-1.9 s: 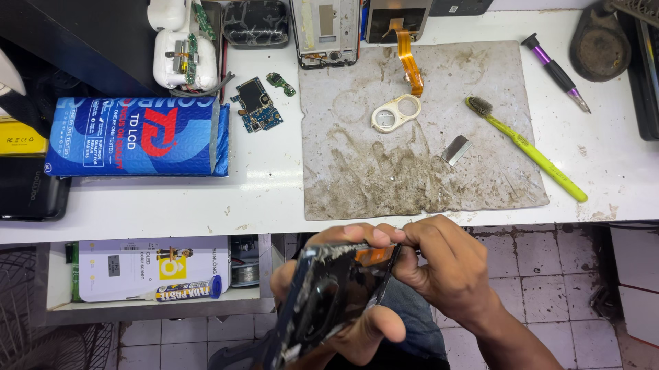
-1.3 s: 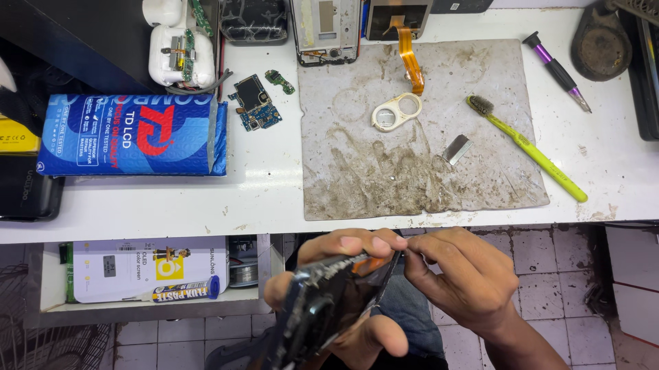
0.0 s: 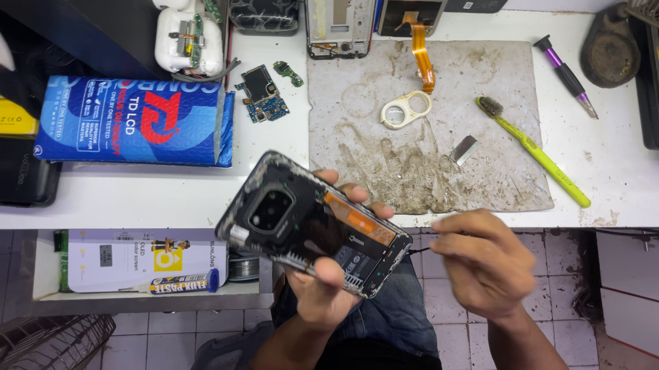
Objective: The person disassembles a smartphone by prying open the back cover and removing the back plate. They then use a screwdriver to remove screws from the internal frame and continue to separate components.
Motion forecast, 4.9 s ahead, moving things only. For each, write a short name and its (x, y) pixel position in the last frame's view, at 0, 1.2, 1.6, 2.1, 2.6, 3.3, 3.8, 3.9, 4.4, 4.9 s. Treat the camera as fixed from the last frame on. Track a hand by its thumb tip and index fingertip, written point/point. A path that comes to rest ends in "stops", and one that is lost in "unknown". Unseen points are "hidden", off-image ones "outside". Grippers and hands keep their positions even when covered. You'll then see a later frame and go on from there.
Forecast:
black smartphone with back cover removed: (314, 226) (384, 169) (383, 166) (378, 168) (379, 155) (373, 163) stops
purple and black precision screwdriver: (566, 77) (566, 77) (566, 77) (566, 77) (566, 77) (511, 175) (502, 185) (487, 203) (469, 192) (455, 189)
small metal razor blade: (465, 150) (469, 145) (471, 138) stops
left hand: (328, 277)/(328, 180) (364, 191)/(326, 133) (374, 197)/(352, 152) (401, 204)/(405, 170) (422, 194)/(425, 161) (431, 207)/(429, 174) stops
right hand: (439, 240)/(442, 241) (483, 152)/(488, 138) (445, 202)/(447, 193) (502, 204)/(491, 224) (537, 142)/(565, 126) (488, 175)/(549, 122) (479, 188)/(547, 147) (464, 204)/(523, 168) (479, 192)/(477, 182) (472, 186)/(474, 180)

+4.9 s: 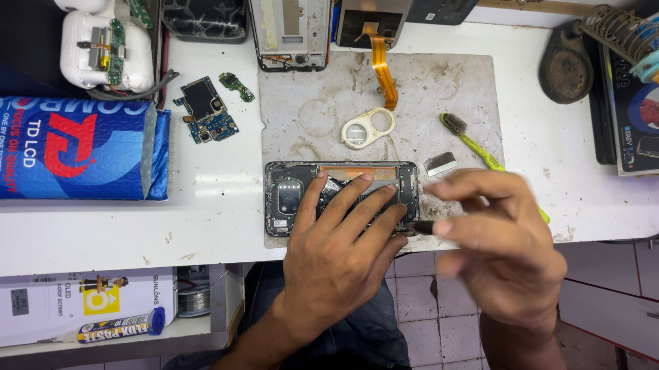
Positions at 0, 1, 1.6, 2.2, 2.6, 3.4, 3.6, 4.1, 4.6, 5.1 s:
black smartphone with back cover removed: (341, 197) (342, 198) (342, 197) (341, 199) (345, 199) (350, 199) (360, 200) (353, 198) (349, 200) (348, 202)
purple and black precision screwdriver: (430, 227) (455, 227) (469, 230) (471, 204) (473, 203) (455, 204) (481, 200) (480, 191) (479, 199) (511, 194)
left hand: (404, 243)/(398, 210) (404, 244)/(400, 210) (406, 233)/(402, 220) (405, 237)/(402, 219) (405, 237)/(404, 217) (420, 233)/(408, 224) (408, 225)/(395, 217) (404, 211)/(387, 216) (398, 211)/(405, 192) (392, 208)/(407, 196)
right hand: (451, 233)/(454, 228) (442, 251)/(461, 203) (488, 226)/(520, 209) (460, 196)/(493, 178) (461, 175)/(479, 162) (436, 226)/(453, 186) (458, 221)/(474, 186) (469, 218)/(483, 171) (458, 220)/(472, 176) (516, 183)/(545, 157)

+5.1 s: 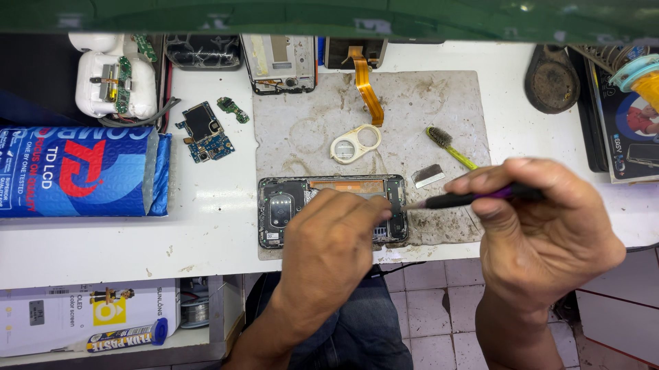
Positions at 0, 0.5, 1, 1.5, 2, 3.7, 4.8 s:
black smartphone with back cover removed: (332, 211) (332, 212) (339, 214) (339, 214) (339, 214) (339, 214) (336, 197)
purple and black precision screwdriver: (477, 197) (449, 194) (424, 192) (431, 178) (427, 182) (432, 169) (458, 173)
left hand: (375, 216)/(387, 204) (371, 205)/(375, 187) (321, 169)/(332, 148) (359, 133)/(365, 133) (344, 123)/(349, 119) outside/(167, 345) (376, 217)/(373, 189)
right hand: (478, 187)/(502, 162) (426, 195)/(456, 166) (416, 208)/(417, 174) (442, 184)/(442, 151) (437, 188)/(434, 161) (431, 180)/(435, 144) (453, 178)/(489, 136)

